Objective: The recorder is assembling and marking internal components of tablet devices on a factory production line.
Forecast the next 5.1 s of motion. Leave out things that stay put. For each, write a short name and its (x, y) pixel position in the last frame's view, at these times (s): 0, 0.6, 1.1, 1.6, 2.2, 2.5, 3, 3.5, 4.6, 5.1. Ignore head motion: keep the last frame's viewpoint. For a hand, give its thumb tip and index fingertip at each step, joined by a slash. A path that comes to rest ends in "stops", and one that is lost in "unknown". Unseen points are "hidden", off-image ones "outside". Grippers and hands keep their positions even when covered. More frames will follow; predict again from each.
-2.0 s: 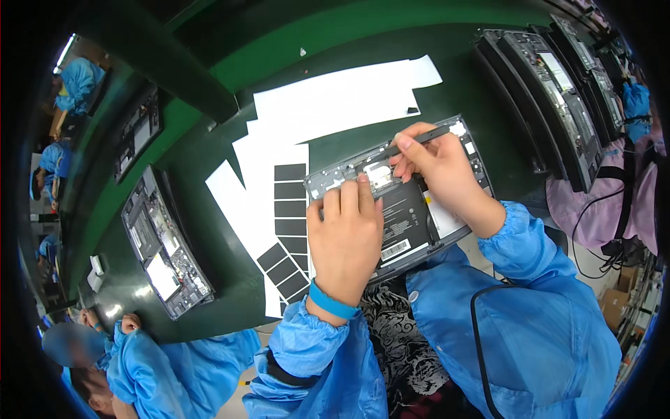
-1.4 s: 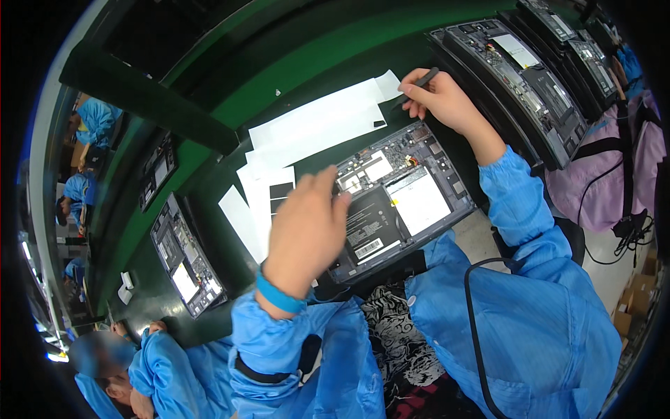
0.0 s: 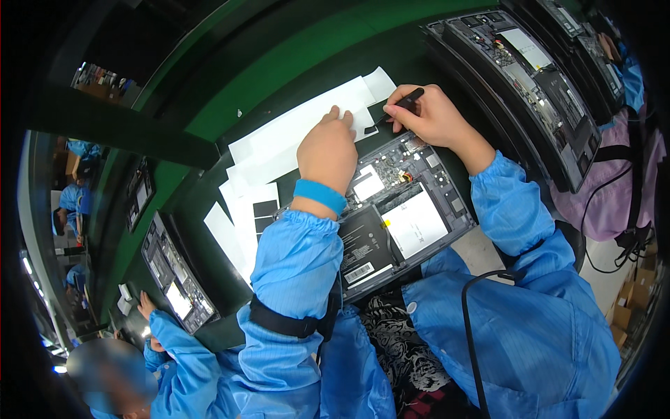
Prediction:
black tweezers: (399, 107) (403, 113) (368, 138) (371, 134) (374, 134) stops
small black adhesive pad: (370, 130) (367, 148) (348, 171) (347, 170) (351, 169) hidden hidden hidden hidden hidden
left hand: (348, 134)/(348, 116) (330, 134)/(329, 120) (346, 179)/(338, 188) (341, 180)/(338, 188) (347, 179)/(341, 188) (348, 178)/(340, 187) (350, 179)/(343, 189) (344, 179)/(330, 199) (347, 181)/(340, 188) (351, 175)/(337, 186)
right hand: (389, 111)/(391, 112) (388, 115)/(389, 118) (356, 148)/(361, 146) (359, 144)/(366, 146) (362, 146)/(368, 145) (365, 149)/(371, 148) (365, 147)/(371, 147) (365, 146)/(371, 146) stops

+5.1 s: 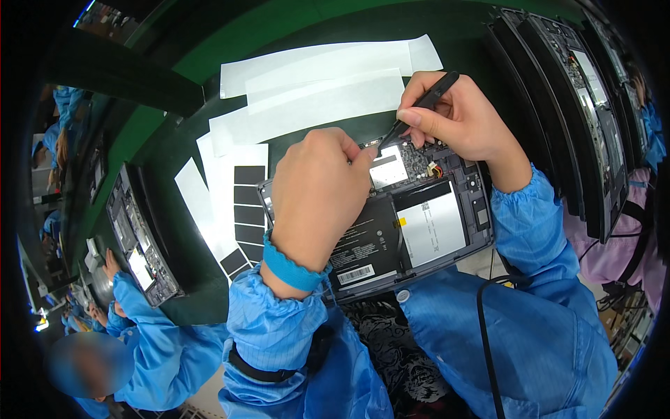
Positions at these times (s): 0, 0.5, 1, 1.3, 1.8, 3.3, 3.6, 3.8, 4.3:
black tweezers: (417, 112) (417, 112) (418, 109) (417, 111) (413, 111) (414, 112) (414, 111) (416, 111) (415, 99)
right hand: (401, 118)/(404, 119) (402, 117)/(405, 121) (402, 116)/(405, 120) (399, 119)/(404, 121) (396, 119)/(402, 121) (396, 121)/(400, 121) (397, 121)/(401, 121) (399, 120)/(403, 122) (397, 99)/(401, 108)

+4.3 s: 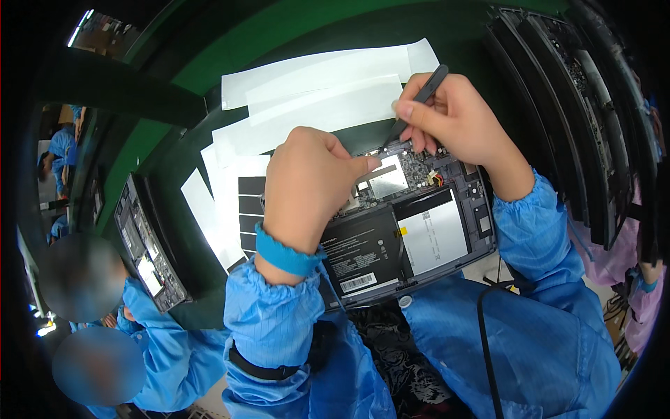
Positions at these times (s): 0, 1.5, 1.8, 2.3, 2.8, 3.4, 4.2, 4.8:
black tweezers: (415, 107) (275, 253) (281, 261) (286, 245) (272, 249) (425, 230) (482, 138) (479, 146)
black rectangular tape piece: (244, 276) (244, 276) (244, 276) (244, 276) (244, 276) (342, 249) (428, 158) (424, 165)
left hand: (367, 162)/(342, 174) (284, 289)/(250, 262) (285, 287)/(257, 260) (281, 288)/(253, 263) (282, 289)/(256, 261) (273, 291)/(250, 266) (451, 222)/(437, 179) (458, 238)/(450, 187)
right hand: (396, 108)/(401, 117) (262, 263)/(268, 251) (265, 264)/(259, 248) (270, 252)/(276, 243) (262, 257)/(262, 244) (396, 219)/(385, 203) (476, 131)/(470, 131) (470, 141)/(466, 143)

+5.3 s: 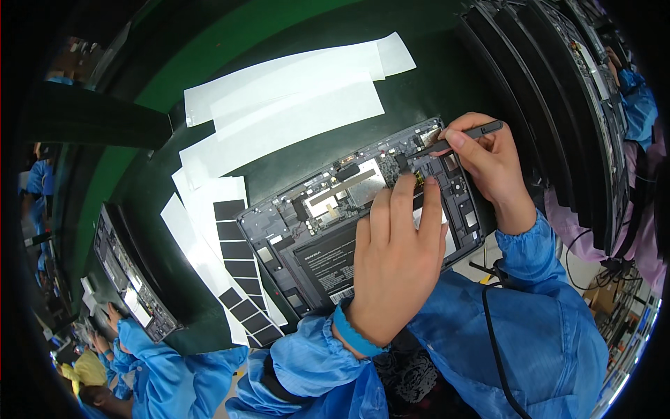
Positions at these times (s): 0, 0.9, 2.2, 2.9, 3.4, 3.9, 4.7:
black tweezers: (456, 140) (464, 131) (453, 125) (462, 173) outside hidden hidden
open tablet chassis with batteries: (362, 218) (362, 218) (362, 218) (360, 224) (246, 14) (231, 19) (196, 28)
left hand: (438, 230)/(426, 181) (449, 208)/(435, 169) (429, 193)/(399, 177) (304, 277)/(255, 247) (144, 80)/(119, 69) (197, 42)/(173, 43) (594, 189)/(541, 127)
right hand: (451, 136)/(444, 135) (447, 128)/(446, 131) (444, 120)/(438, 128) (461, 184)/(455, 159) outside outside (580, 354)/(564, 348)

